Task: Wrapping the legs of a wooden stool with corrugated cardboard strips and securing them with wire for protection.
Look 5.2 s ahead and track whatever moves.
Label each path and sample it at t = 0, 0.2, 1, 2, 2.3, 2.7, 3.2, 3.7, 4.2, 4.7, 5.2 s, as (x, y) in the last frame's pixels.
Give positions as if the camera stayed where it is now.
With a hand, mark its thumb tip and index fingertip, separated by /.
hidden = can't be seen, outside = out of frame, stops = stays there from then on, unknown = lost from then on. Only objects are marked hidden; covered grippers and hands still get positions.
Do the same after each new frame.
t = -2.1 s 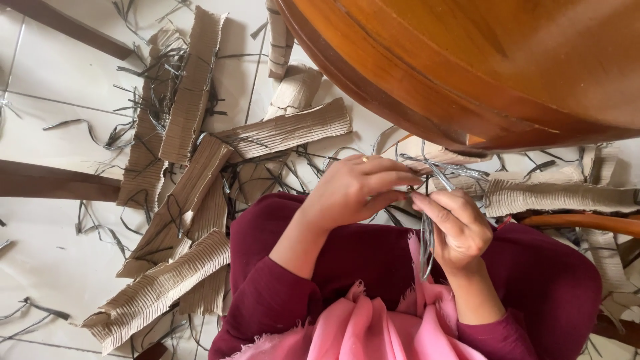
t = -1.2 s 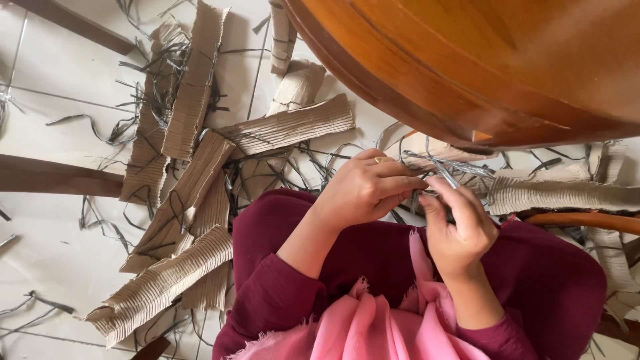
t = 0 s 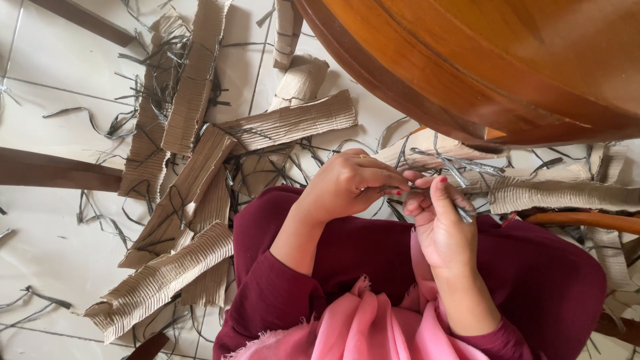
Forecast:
grey tying string: (417, 187) (415, 188) (411, 165) (416, 178) (410, 180) (411, 156) (406, 154) (408, 152) (406, 158) (404, 163) (426, 161)
left hand: (399, 186)/(402, 187) (396, 175)/(400, 177) (378, 115)/(390, 127) (410, 172)/(412, 164) (410, 170)/(412, 167) (409, 162)/(405, 162) (393, 159)/(400, 132) (399, 167)/(390, 124) (394, 178)/(386, 135) (385, 137)/(358, 122) outside
right hand: (442, 178)/(418, 185) (424, 193)/(411, 201) (421, 198)/(427, 206) (409, 207)/(411, 217) (398, 194)/(402, 186) (413, 165)/(413, 172) (416, 161)/(411, 159) (412, 167)/(412, 167) (404, 173)/(417, 169) (425, 180)/(455, 204) (460, 198)/(467, 178)

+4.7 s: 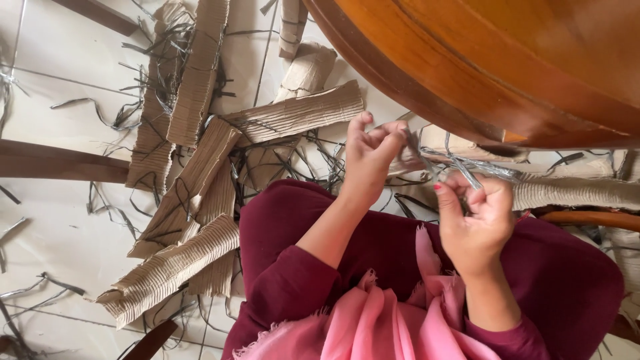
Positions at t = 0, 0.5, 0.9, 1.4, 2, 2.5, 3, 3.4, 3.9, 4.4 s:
grey tying string: (422, 160) (465, 161) stops
grey tying string: hidden hidden hidden hidden hidden (428, 181) (457, 180) (410, 140) (396, 129) (410, 176)
left hand: (401, 133)/(374, 117) outside outside (511, 331)/(499, 322) (507, 289)/(481, 285) (406, 185)/(398, 174) (384, 152)/(384, 135) (401, 136)/(421, 112) (384, 130)/(388, 127) (403, 178)/(404, 168)
right hand: (442, 178)/(472, 204) (475, 198)/(484, 178) (443, 210)/(446, 202) (414, 193)/(426, 205) (425, 179)/(426, 184) (434, 191)/(438, 187) (506, 184)/(501, 182) (464, 154)/(462, 155) (438, 155)/(433, 163) (414, 192)/(408, 184)

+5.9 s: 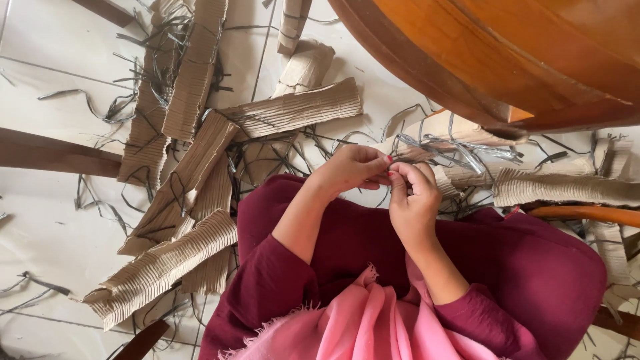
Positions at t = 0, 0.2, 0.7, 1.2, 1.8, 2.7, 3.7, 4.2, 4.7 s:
grey tying string: (392, 160) (385, 158) (396, 159) (400, 170) (394, 175) (395, 163) (393, 158) (400, 161) (402, 156)
left hand: (387, 160)/(389, 169) (381, 142)/(376, 149) (361, 101)/(358, 109) (389, 171)/(386, 163) (397, 166)/(395, 166) (394, 169)/(390, 167) (389, 168)/(390, 163) (387, 158)/(388, 158) (380, 147)/(377, 151)
right hand: (388, 168)/(387, 168) (382, 172)/(389, 162) (412, 182)/(413, 181) (398, 183)/(400, 186) (381, 185)/(380, 190) (394, 161)/(401, 161) (402, 168)/(394, 168) (406, 178)/(407, 177) (414, 173)/(413, 175)

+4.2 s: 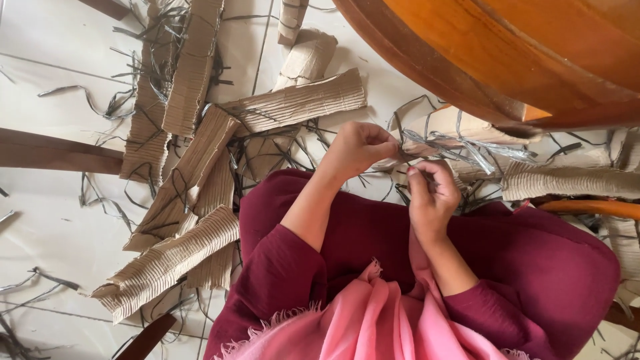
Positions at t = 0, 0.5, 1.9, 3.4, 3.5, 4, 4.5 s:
grey tying string: (404, 153) (411, 148) hidden (479, 130) stops
grey tying string: hidden hidden (419, 154) (430, 147) stops
left hand: (391, 150)/(392, 150) (383, 138)/(381, 142) (420, 158)/(407, 133) (410, 121)/(423, 95) (400, 118)/(416, 104) (408, 142)/(409, 133) (400, 160)/(404, 157)
right hand: (411, 171)/(411, 169) (420, 166)/(418, 167) (372, 160)/(385, 157) (459, 137)/(459, 144) (453, 146)/(453, 151) (435, 148)/(440, 149) (429, 167)/(425, 163)

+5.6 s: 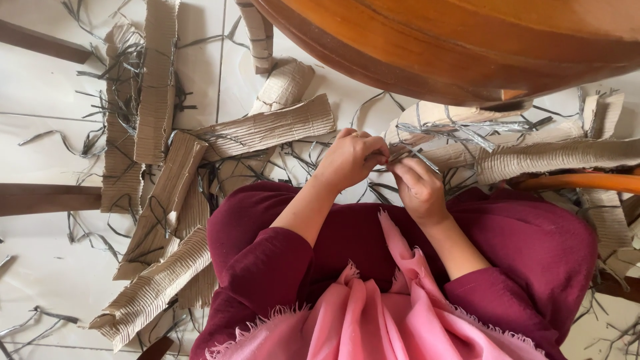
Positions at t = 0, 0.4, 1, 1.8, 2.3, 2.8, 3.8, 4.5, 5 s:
grey tying string: (402, 151) (389, 154) (388, 150) (399, 151) stops
left hand: (387, 162)/(382, 157) (381, 142)/(377, 132) (364, 127)/(363, 135) (389, 155)/(389, 148) (391, 147)/(389, 147) (396, 153)/(395, 147) (393, 157)/(391, 148) (389, 153)/(390, 153) (392, 155)/(387, 155)
right hand: (393, 163)/(389, 169) (387, 168)/(387, 166) (395, 167)/(398, 158) (409, 171)/(405, 167) (406, 173)/(404, 171) (391, 171)/(392, 170) (399, 162)/(398, 163) (393, 159)/(393, 157) (401, 157)/(401, 154)

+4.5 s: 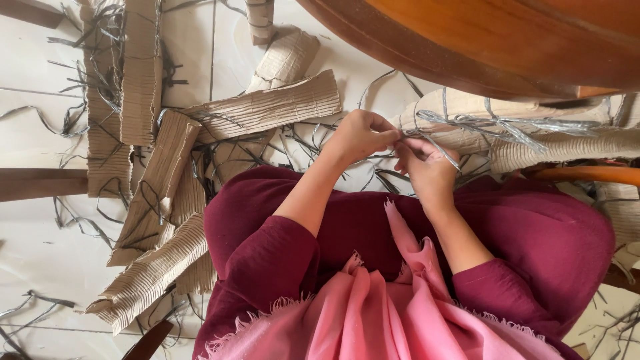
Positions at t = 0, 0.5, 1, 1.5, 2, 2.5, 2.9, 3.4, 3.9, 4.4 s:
dark grey tying string: (385, 176) (385, 176) (385, 176) (385, 176) (385, 176) (383, 179) (398, 178) (468, 162) (402, 142) (387, 128)
left hand: (394, 139)/(394, 139) (396, 141)/(391, 140) (389, 141)/(397, 140) (392, 124)/(386, 125) (380, 129)/(375, 125) (371, 161)/(372, 158) (384, 185)/(388, 182) (379, 114)/(391, 95) (386, 123)/(409, 101) (376, 140)/(383, 138)
right hand: (397, 145)/(397, 143) (406, 143)/(406, 140) (403, 147)/(416, 142) (412, 151)/(414, 146) (437, 176)/(433, 169) (399, 177)/(397, 176) (408, 169)/(404, 167) (475, 143)/(489, 130) (438, 131)/(444, 131) (431, 131)/(428, 142)

